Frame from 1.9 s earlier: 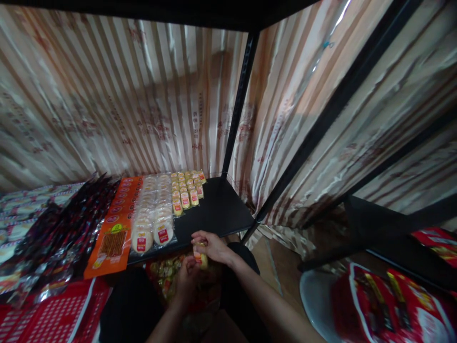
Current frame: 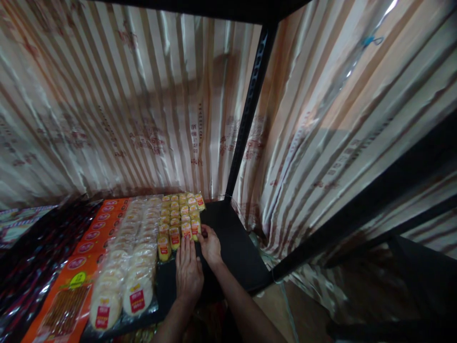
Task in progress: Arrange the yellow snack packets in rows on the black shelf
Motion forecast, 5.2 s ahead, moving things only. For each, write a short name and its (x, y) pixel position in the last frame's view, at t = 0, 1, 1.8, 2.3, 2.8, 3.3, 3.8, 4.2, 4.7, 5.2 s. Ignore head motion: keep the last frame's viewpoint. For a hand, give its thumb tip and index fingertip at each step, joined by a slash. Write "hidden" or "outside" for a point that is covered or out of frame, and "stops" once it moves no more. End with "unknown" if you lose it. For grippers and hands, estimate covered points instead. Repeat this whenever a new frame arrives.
yellow snack packet with red label: hidden hidden hidden hidden (170, 339) (179, 331) (189, 310) (201, 289) (187, 261) (176, 246)
left hand: (195, 259)/(193, 241) outside unknown
right hand: (200, 235)/(199, 227) outside/(158, 342) unknown

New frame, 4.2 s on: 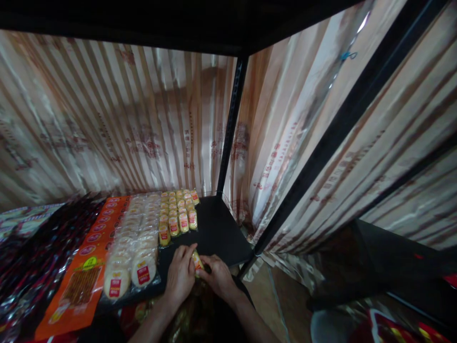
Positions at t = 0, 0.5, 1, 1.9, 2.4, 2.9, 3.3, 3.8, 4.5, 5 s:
yellow snack packet with red label: (196, 262) (185, 243) (175, 233) stops
yellow snack packet with red label: hidden hidden hidden hidden hidden hidden hidden (169, 306) (180, 275) (190, 245)
left hand: (190, 259)/(196, 244) (181, 263)/(181, 246) (174, 262)/(175, 241) (172, 268)/(175, 249) (168, 330)/(175, 312) (168, 329)/(173, 315) (165, 320)/(166, 305) (166, 313)/(165, 300) (182, 286)/(175, 282) (184, 262)/(186, 249)
right hand: (199, 272)/(196, 265) (186, 249)/(184, 245) (178, 238)/(178, 235) (180, 242)/(180, 237) (181, 303)/(175, 298) (179, 315)/(172, 308) (177, 317)/(170, 307) (179, 311)/(178, 302) (182, 275)/(186, 261) (191, 245)/(192, 237)

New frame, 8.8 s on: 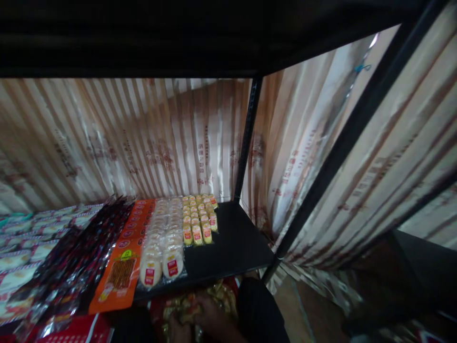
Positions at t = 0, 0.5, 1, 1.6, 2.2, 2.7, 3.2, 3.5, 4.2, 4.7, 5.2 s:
yellow snack packet with red label: (189, 313) (199, 317) (198, 319) (211, 283) (222, 238) (216, 228) (214, 227) (214, 226) (216, 230) (212, 232) (213, 232)
left hand: (191, 309)/(187, 300) (191, 336)/(190, 318) (193, 340)/(191, 329) (208, 297)/(206, 291) (218, 251)/(218, 243) (217, 248)/(218, 236) (212, 247)/(213, 234) (213, 246)/(213, 233) (211, 282)/(218, 270) (208, 274)/(214, 261) (209, 252)/(214, 243)
right hand: (194, 319)/(190, 310) (209, 324)/(197, 297) (207, 320)/(200, 295) (216, 284)/(216, 271) (225, 239)/(223, 232) (219, 230)/(218, 222) (215, 229)/(213, 219) (215, 230)/(215, 219) (217, 246)/(219, 236) (215, 233)/(216, 224) (216, 236)/(219, 225)

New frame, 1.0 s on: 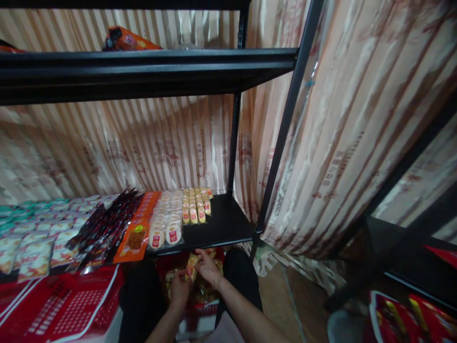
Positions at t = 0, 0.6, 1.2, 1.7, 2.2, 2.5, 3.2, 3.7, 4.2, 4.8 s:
yellow snack packet with red label: (191, 267) (201, 242) (214, 217) (209, 211) stops
left hand: (187, 280)/(186, 274) (199, 252)/(198, 249) (209, 226)/(210, 221) (209, 225)/(210, 217) (205, 224)/(207, 215) (206, 223)/(207, 215) (203, 245)/(209, 239) (201, 240)/(206, 233) (203, 227)/(207, 221) (181, 277)/(185, 276)
right hand: (197, 267)/(194, 253) (204, 241)/(205, 235) (215, 218)/(215, 214) (212, 212)/(212, 207) (209, 212)/(208, 206) (209, 213)/(209, 205) (209, 223)/(212, 217) (208, 214)/(210, 209) (209, 216)/(212, 209) (191, 270)/(185, 266)

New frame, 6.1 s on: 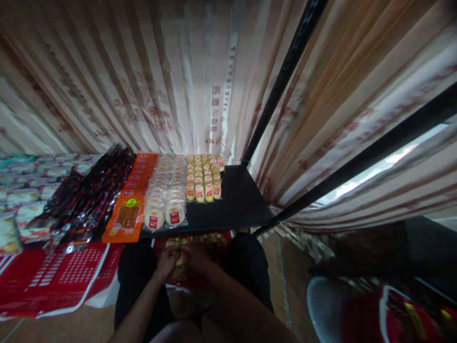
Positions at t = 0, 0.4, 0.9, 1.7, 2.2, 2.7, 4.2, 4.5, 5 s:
yellow snack packet with red label: (182, 257) (187, 255) (198, 231) (190, 197) stops
yellow snack packet with red label: hidden hidden hidden hidden hidden hidden hidden (205, 248) (205, 238)
left hand: (178, 254)/(181, 249) (188, 245)/(187, 244) (192, 228)/(191, 225) (195, 210)/(193, 204) (208, 206)/(205, 199) (200, 212)/(199, 203) unknown
right hand: (186, 256)/(177, 250) (191, 257)/(183, 250) (200, 233)/(197, 225) (198, 204)/(194, 201) unknown

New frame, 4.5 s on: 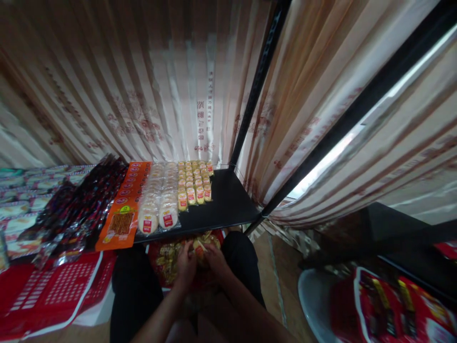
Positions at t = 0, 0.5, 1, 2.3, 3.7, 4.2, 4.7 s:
yellow snack packet with red label: (199, 250) (198, 239) (197, 217) (192, 201) stops
left hand: (192, 254)/(193, 242) (199, 243)/(196, 237) (198, 224)/(195, 219) (193, 222)/(196, 208) unknown
right hand: (203, 251)/(198, 247) (203, 237)/(201, 225) (201, 219)/(201, 216) (200, 207)/(198, 206) unknown

